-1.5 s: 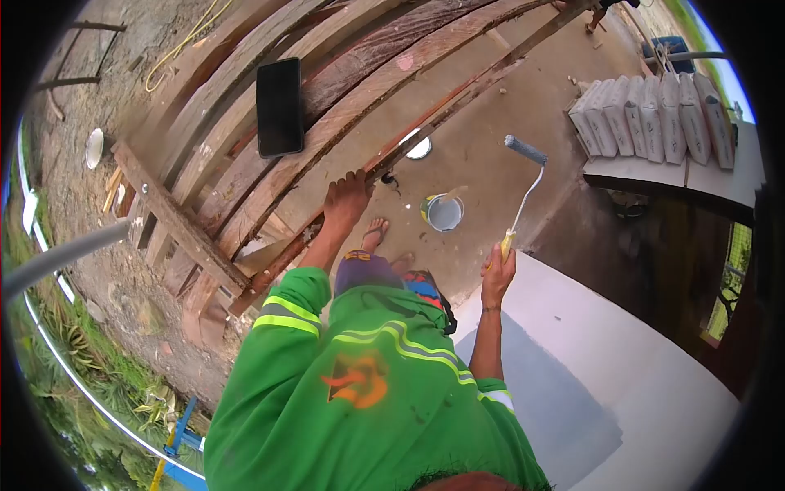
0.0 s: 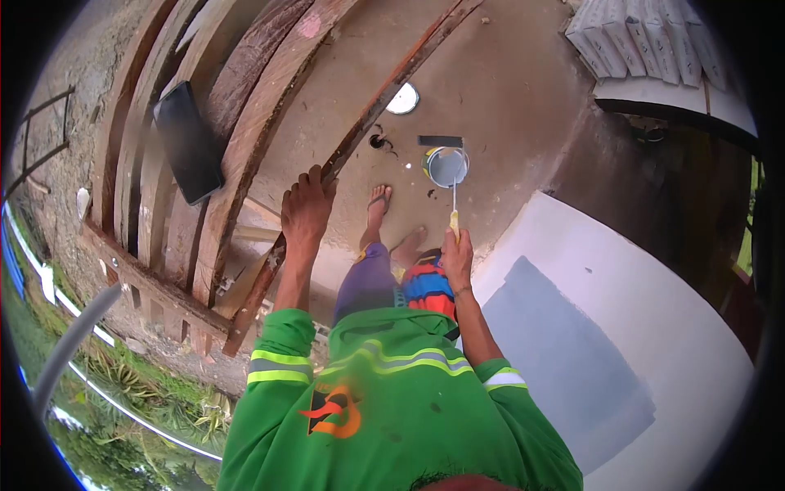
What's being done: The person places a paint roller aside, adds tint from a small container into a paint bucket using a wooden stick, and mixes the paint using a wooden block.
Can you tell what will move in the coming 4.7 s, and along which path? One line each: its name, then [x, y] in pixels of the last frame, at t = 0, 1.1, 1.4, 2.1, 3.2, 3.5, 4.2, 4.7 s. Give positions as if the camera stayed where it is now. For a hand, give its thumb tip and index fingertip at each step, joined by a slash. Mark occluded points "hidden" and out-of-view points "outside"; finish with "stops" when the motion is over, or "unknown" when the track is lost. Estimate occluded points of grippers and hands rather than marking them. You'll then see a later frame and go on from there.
paint roller with yellow handle: [454, 190] [92, 232] [111, 242] [118, 251] hidden hidden hidden hidden
left hand: [335, 183]/[317, 172] [337, 171]/[319, 161] [343, 173]/[325, 166] [335, 183]/[319, 177] [478, 156]/[475, 160] [493, 173]/[483, 179] [484, 180]/[475, 188] [481, 184]/[474, 192]
right hand: [450, 228]/[450, 235] [151, 247]/[134, 218] [171, 251]/[146, 231] [186, 292]/[154, 257] [451, 161]/[457, 153] [453, 169]/[459, 159] [443, 175]/[445, 174] [447, 185]/[448, 180]

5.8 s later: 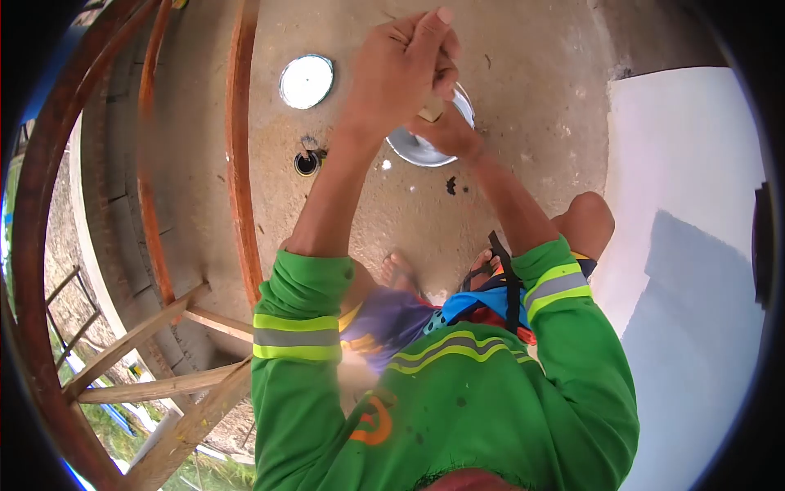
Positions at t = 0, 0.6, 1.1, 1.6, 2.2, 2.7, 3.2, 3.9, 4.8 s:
long flat wooden mixing plank: [430, 110] [461, 67] [466, 95] [493, 64] stops
small can of black tint: [307, 163] [307, 163] [311, 167] [308, 162] [326, 104] [370, 95] [393, 82] [396, 113] [413, 115]
small thin wooden stick: [305, 152] [305, 152] [305, 152] [305, 152] [381, 74] [394, 75] [381, 66] [405, 108] [403, 117]
left hand: [446, 12]/[452, 60] [264, 165]/[262, 149] [323, 184]/[291, 164] [327, 168]/[296, 158] [329, 138]/[300, 83] [359, 123]/[364, 63] [376, 113]/[403, 45] [382, 135]/[409, 91] [403, 137]/[409, 97]
right hand: [407, 109]/[408, 102] [423, 70]/[425, 72] [419, 90]/[423, 95] [550, 76]/[572, 64] [362, 88]/[377, 77] [429, 118]/[431, 108] [481, 111]/[489, 106] [500, 149]/[504, 147] [503, 149]/[507, 148]

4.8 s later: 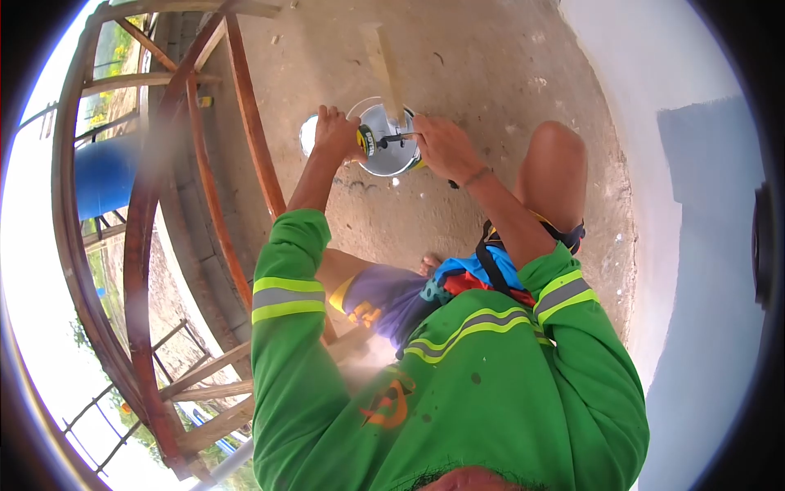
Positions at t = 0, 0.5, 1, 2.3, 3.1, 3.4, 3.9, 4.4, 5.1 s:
small can of black tint: [363, 141] [363, 142] [348, 140] [337, 143] [346, 137] [351, 137] [347, 140] [355, 142] [358, 143]
small thin wooden stick: [399, 137] [396, 136] [384, 131] [369, 135] [373, 128] [382, 129] [388, 139] [390, 148] [386, 151]
left hand: [357, 161]/[354, 130] [358, 159]/[354, 129] [341, 161]/[347, 125] [324, 148]/[342, 122] [330, 148]/[351, 118] [334, 143]/[354, 117] [338, 157]/[348, 122] [344, 155]/[360, 124] [346, 161]/[362, 127]
right hand: [417, 137]/[421, 134] [420, 130]/[427, 128] [411, 132]/[417, 129] [390, 143]/[380, 139] [396, 141]/[387, 134] [398, 130]/[397, 126] [407, 144]/[411, 141] [405, 154]/[410, 152] [404, 161]/[399, 152]

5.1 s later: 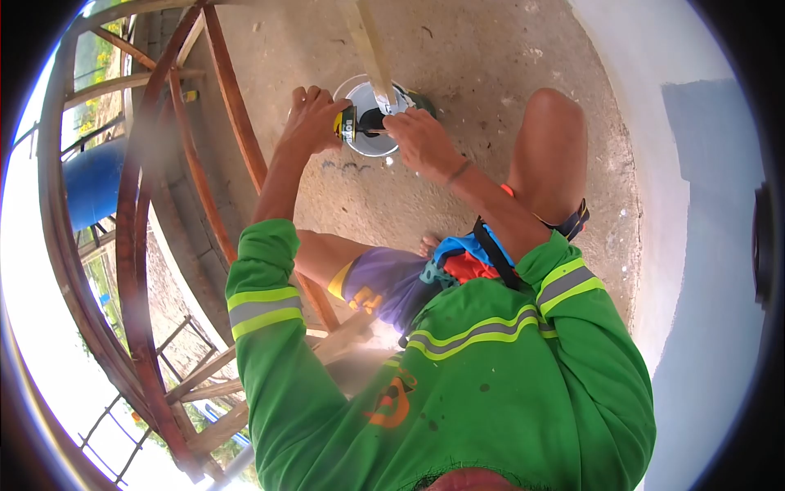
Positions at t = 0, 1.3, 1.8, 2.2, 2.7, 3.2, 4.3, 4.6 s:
small thin wooden stick: [378, 130] [379, 128] [388, 120] [386, 124] [384, 117] [382, 112] [383, 120] [382, 129]
right hand: [395, 140]/[389, 130] [404, 130]/[402, 128] [409, 129]/[404, 123] [404, 130]/[399, 126] [380, 131]/[371, 125] [393, 106]/[393, 101] [399, 125]/[391, 120] [397, 133]/[391, 129]

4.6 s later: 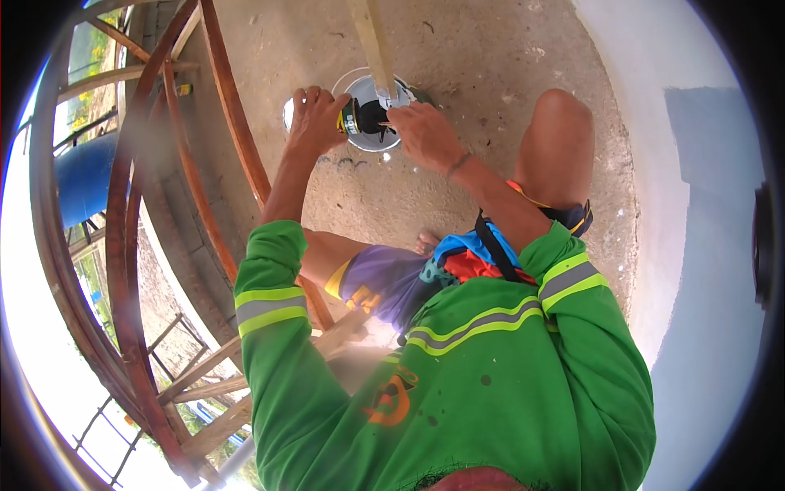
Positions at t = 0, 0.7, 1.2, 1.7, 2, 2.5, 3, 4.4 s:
small can of black tint: [348, 117] [342, 122] [344, 127] [349, 126] [342, 131] [349, 129] [356, 134] [334, 126]
small thin wooden stick: [384, 123] [393, 133] [395, 134] [393, 136] [396, 132] [388, 144] stops
left hand: [341, 136]/[349, 97] [343, 139]/[333, 107] [348, 145]/[335, 112] [355, 146]/[338, 113] [346, 151]/[331, 118] [350, 145]/[339, 115] [356, 154]/[342, 120] [342, 144]/[321, 113]
right hand: [400, 128]/[394, 123] [400, 134]/[410, 139] [409, 140]/[414, 147] [405, 141]/[411, 150] [412, 140]/[413, 146] [404, 156]/[408, 159] [396, 147]/[402, 155] [404, 143]/[408, 150]

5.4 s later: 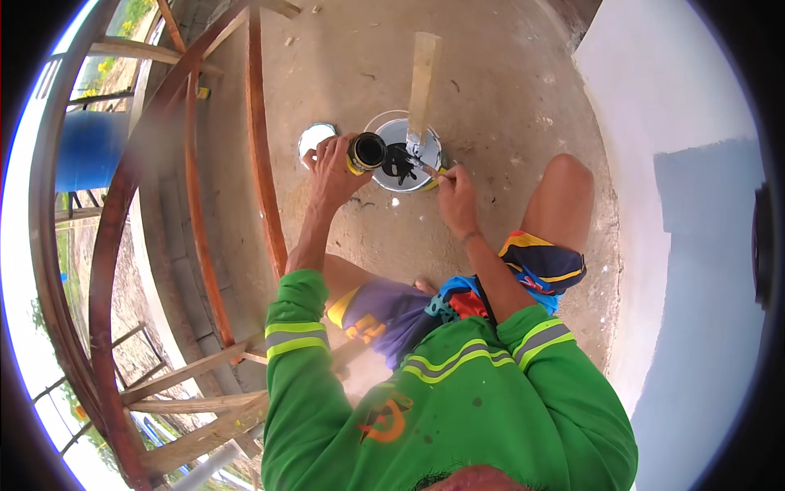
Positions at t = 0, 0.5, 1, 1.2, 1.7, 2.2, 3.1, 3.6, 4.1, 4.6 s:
small can of black tint: [364, 152] [368, 157] [364, 155] [368, 150] [372, 140] [374, 144] [378, 140] [380, 145] [379, 149] [374, 154]
small thin wooden stick: [428, 169] [401, 159] [400, 151] [400, 148] [399, 140] [400, 145] [411, 139] [426, 151] [422, 173] [423, 178]
left hand: [369, 170]/[359, 136] [371, 176]/[363, 140] [357, 167]/[367, 136] [359, 162]/[371, 131] [352, 145]/[378, 120] [353, 146]/[381, 124] [357, 141]/[384, 125] [362, 151]/[389, 127] [366, 169]/[385, 132] [364, 174]/[378, 136]
right hand: [442, 177]/[446, 180] [429, 165]/[433, 162] [395, 158]/[385, 151] [395, 160]/[388, 153] [413, 157]/[412, 151] [422, 167]/[416, 157] [432, 153]/[431, 147] [447, 159]/[450, 157] [439, 187]/[445, 186] [432, 198]/[437, 191]

